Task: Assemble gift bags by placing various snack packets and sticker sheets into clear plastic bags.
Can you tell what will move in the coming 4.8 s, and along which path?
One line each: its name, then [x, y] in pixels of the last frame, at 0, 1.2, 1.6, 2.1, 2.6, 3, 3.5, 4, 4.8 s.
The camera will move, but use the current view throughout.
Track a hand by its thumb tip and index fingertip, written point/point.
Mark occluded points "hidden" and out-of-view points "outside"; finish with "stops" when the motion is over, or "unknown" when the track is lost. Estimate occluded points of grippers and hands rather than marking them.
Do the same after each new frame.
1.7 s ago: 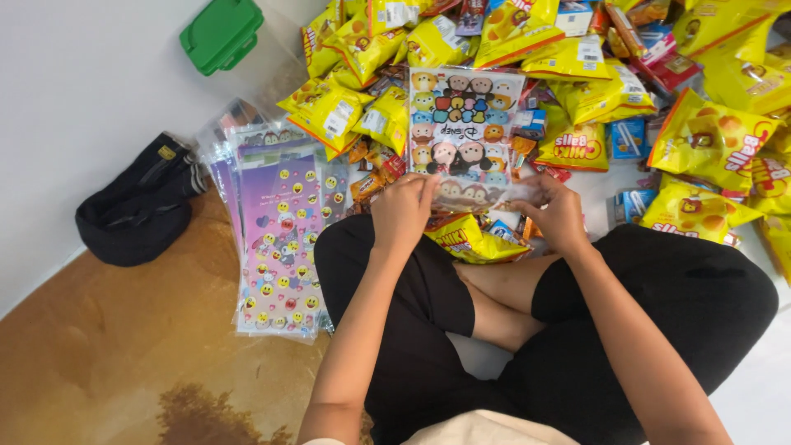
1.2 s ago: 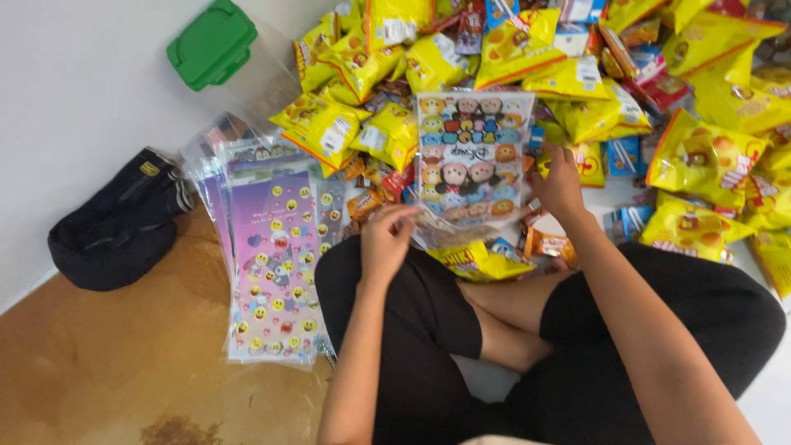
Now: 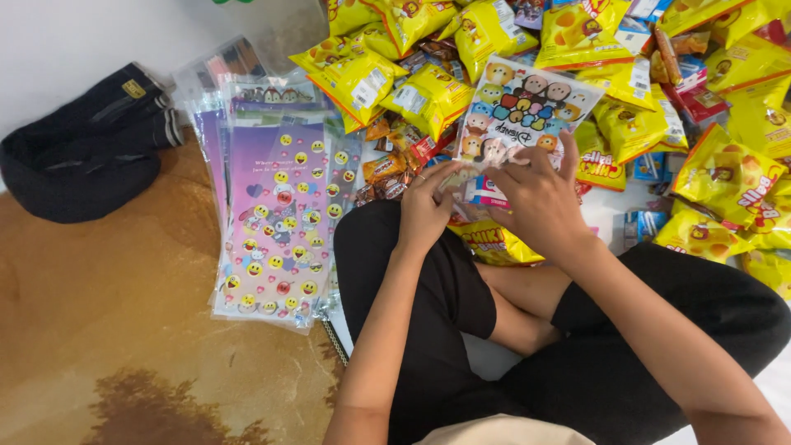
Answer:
small brown snack packet: hidden [547, 203] [571, 185] [474, 188] [467, 196] hidden hidden hidden hidden
red snack packet: hidden hidden hidden [580, 183] [580, 183] [572, 184] [565, 185] [600, 152] [497, 176]
right hand: [490, 206]/[494, 176] [551, 217]/[559, 186] [558, 189]/[583, 187] [473, 199]/[488, 182] [469, 199]/[476, 184] [555, 202]/[565, 189] [564, 196]/[571, 194] [608, 160]/[622, 164] [489, 177]/[492, 170]

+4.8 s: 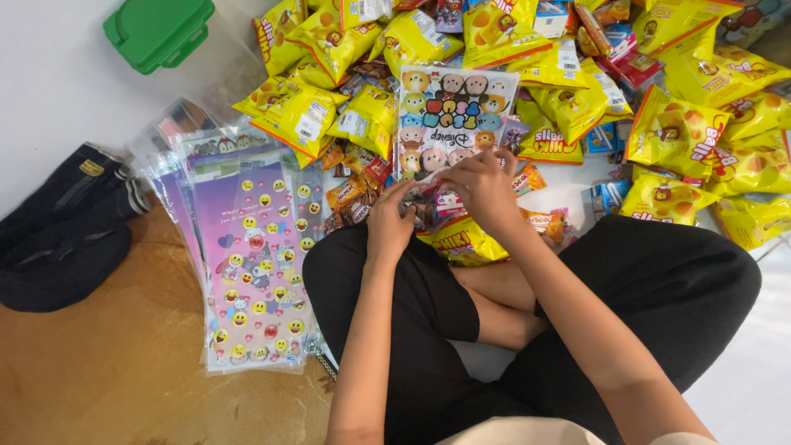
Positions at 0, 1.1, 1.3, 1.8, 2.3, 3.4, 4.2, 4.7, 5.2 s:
Disney Tsum Tsum gift bag: [455, 133] [450, 147] [450, 146] [456, 137] [457, 129] [458, 130] [448, 152] [457, 116] [459, 128]
red snack packet: [447, 183] [438, 170] [438, 170] [438, 170] hidden hidden hidden hidden hidden
orange-brown wafer bar: [593, 28] [588, 23] [595, 32] [558, 21] [436, 179] hidden hidden hidden hidden
yellow Chiki Balls packet: [501, 35] [501, 35] [501, 35] [501, 35] [501, 35] [502, 30] [507, 83] [465, 167] [462, 189]
left hand: [413, 207]/[415, 182] [415, 213]/[421, 184] [415, 211]/[420, 183] [417, 205]/[422, 182] [418, 213]/[426, 188] [422, 211]/[431, 184] [423, 214]/[433, 187] [419, 210]/[414, 198] [413, 209]/[420, 188]
right hand: [441, 185]/[443, 177] [595, 57]/[607, 33] [587, 55]/[604, 45] [547, 58]/[573, 35] [443, 210]/[438, 194] [505, 6]/[553, 14] [522, 103]/[528, 81] [472, 181]/[481, 153] [467, 214]/[478, 172]

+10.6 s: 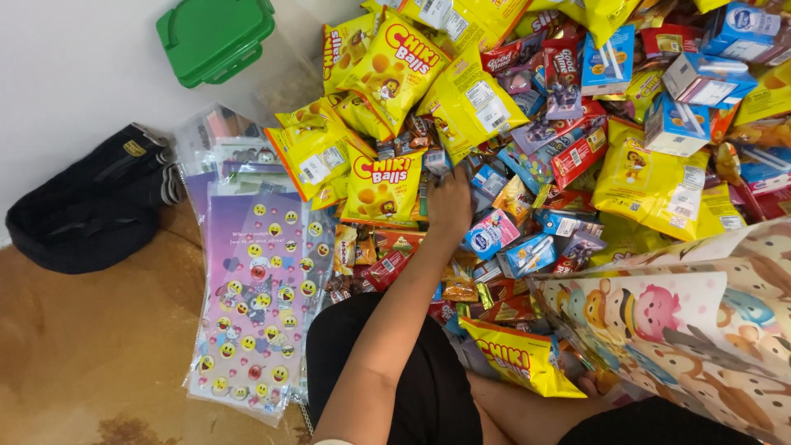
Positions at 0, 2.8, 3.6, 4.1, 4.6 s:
Disney Tsum Tsum gift bag: hidden [679, 311] [694, 431] [648, 392] hidden
left hand: [470, 194]/[460, 177] [506, 146]/[534, 141] [703, 374]/[702, 310] [568, 270]/[567, 281] unknown

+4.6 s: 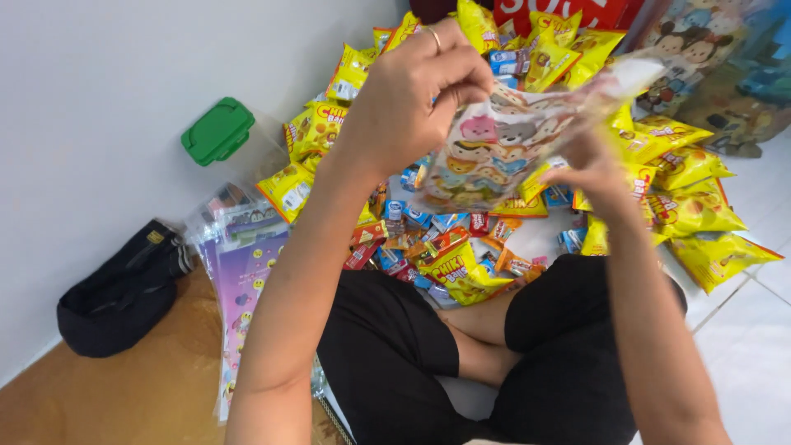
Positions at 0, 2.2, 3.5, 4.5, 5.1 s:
clear smiley-print gift bag: [245, 309] [245, 309] [271, 333] [263, 255] [438, 236]
left hand: [479, 87]/[481, 94] [338, 264]/[338, 262] [325, 296]/[309, 289] [355, 237]/[367, 231] [415, 264]/[420, 265]
right hand: [540, 180]/[560, 110] [652, 235]/[646, 226] unknown

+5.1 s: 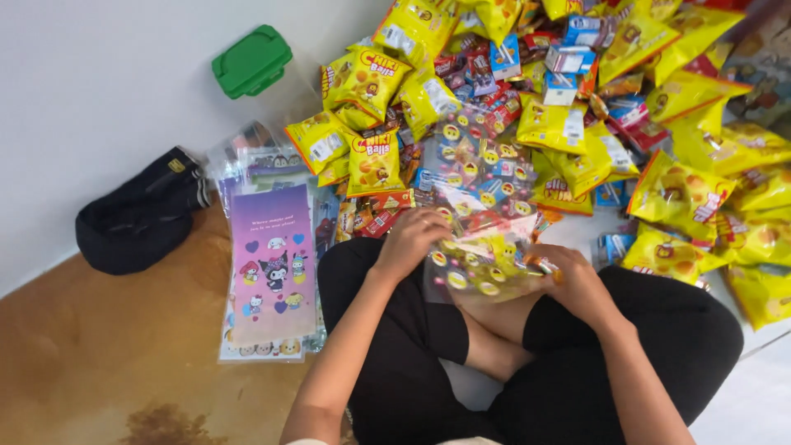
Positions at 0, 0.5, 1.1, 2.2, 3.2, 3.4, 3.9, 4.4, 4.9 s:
clear smiley-print gift bag: [482, 210] [471, 181] [461, 178] [466, 180] [457, 231] [443, 221] [408, 156] [409, 152] [392, 145]
yellow Chiki Balls packet: [492, 266] [492, 266] [492, 266] [492, 252] [627, 220] stops
left hand: [445, 235]/[450, 237] [433, 225]/[428, 220] [437, 232]/[425, 220] [397, 235]/[400, 208] [400, 276]/[422, 275] [393, 284]/[413, 283] [377, 237]/[393, 221] [395, 220]/[405, 194] [381, 219]/[395, 192]
right hand: [528, 284]/[533, 250] [536, 228]/[534, 227] [493, 237]/[507, 234] [496, 262]/[521, 241] [503, 217]/[496, 222] [485, 205]/[494, 170] [486, 146]/[484, 132] [483, 226]/[484, 190] [515, 241]/[505, 217]

